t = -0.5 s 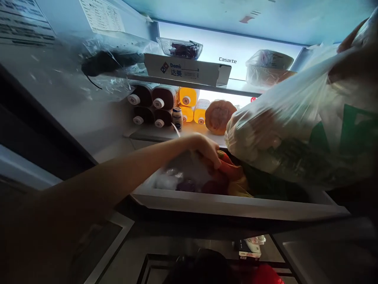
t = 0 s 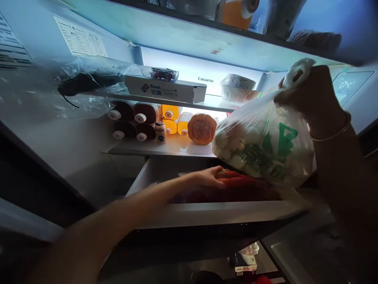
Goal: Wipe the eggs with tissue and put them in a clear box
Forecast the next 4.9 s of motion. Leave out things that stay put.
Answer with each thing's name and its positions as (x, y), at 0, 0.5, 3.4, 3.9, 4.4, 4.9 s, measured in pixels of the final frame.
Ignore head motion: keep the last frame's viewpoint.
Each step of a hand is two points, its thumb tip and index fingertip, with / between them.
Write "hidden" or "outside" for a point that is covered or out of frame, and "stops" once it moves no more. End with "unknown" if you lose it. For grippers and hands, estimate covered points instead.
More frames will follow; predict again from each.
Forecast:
clear plastic bag of eggs with green print: (266, 142) (222, 157) outside outside outside outside
white fridge drawer: (219, 211) (225, 213) (208, 204) (208, 204) hidden hidden
red and yellow food packet: (242, 188) hidden (234, 179) (234, 179) hidden hidden
left hand: (227, 189)/(230, 174) (236, 210)/(229, 192) unknown
right hand: (275, 97)/(280, 91) (228, 123)/(228, 118) outside outside outside outside

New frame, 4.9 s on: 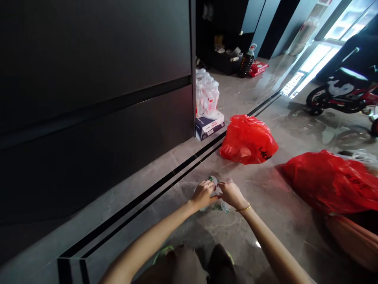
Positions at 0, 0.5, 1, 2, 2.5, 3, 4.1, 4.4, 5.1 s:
left hand: (219, 196)/(216, 191) (215, 198)/(216, 198) (214, 197)/(215, 199) (214, 195)/(216, 196) (214, 194)/(215, 195) (215, 193)/(216, 190) (211, 188)/(213, 188) (208, 184)/(209, 186) (215, 190)/(217, 191)

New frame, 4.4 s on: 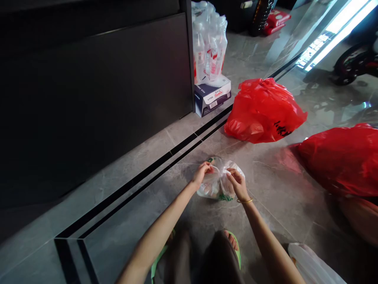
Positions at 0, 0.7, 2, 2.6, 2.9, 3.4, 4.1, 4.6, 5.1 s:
left hand: (211, 167)/(212, 169) (219, 173)/(222, 174) (217, 187)/(217, 181) (212, 193)/(214, 178) (210, 195)/(212, 194) (210, 196)/(206, 197) (219, 210)/(220, 200) (223, 210)/(219, 209) (219, 193)/(221, 186)
right hand: (227, 174)/(227, 177) (224, 173)/(222, 174) (256, 165)/(260, 162) (247, 171)/(242, 164) (234, 184)/(231, 171) (241, 198)/(238, 173) (235, 199)/(231, 196) (223, 196)/(229, 187) (222, 194)/(228, 187)

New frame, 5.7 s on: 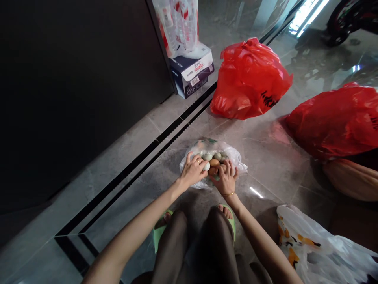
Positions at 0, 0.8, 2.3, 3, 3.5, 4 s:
left hand: (206, 170)/(209, 164) (212, 177)/(215, 167) unknown

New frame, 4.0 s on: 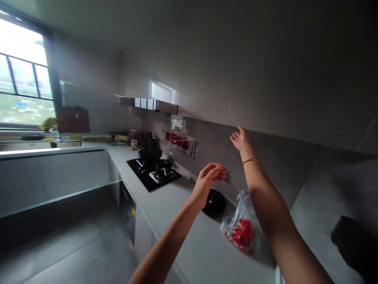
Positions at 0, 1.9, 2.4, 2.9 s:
right hand: (239, 125)/(236, 126) (292, 94)/(308, 82) (297, 91)/(310, 83) (315, 91)/(343, 91)

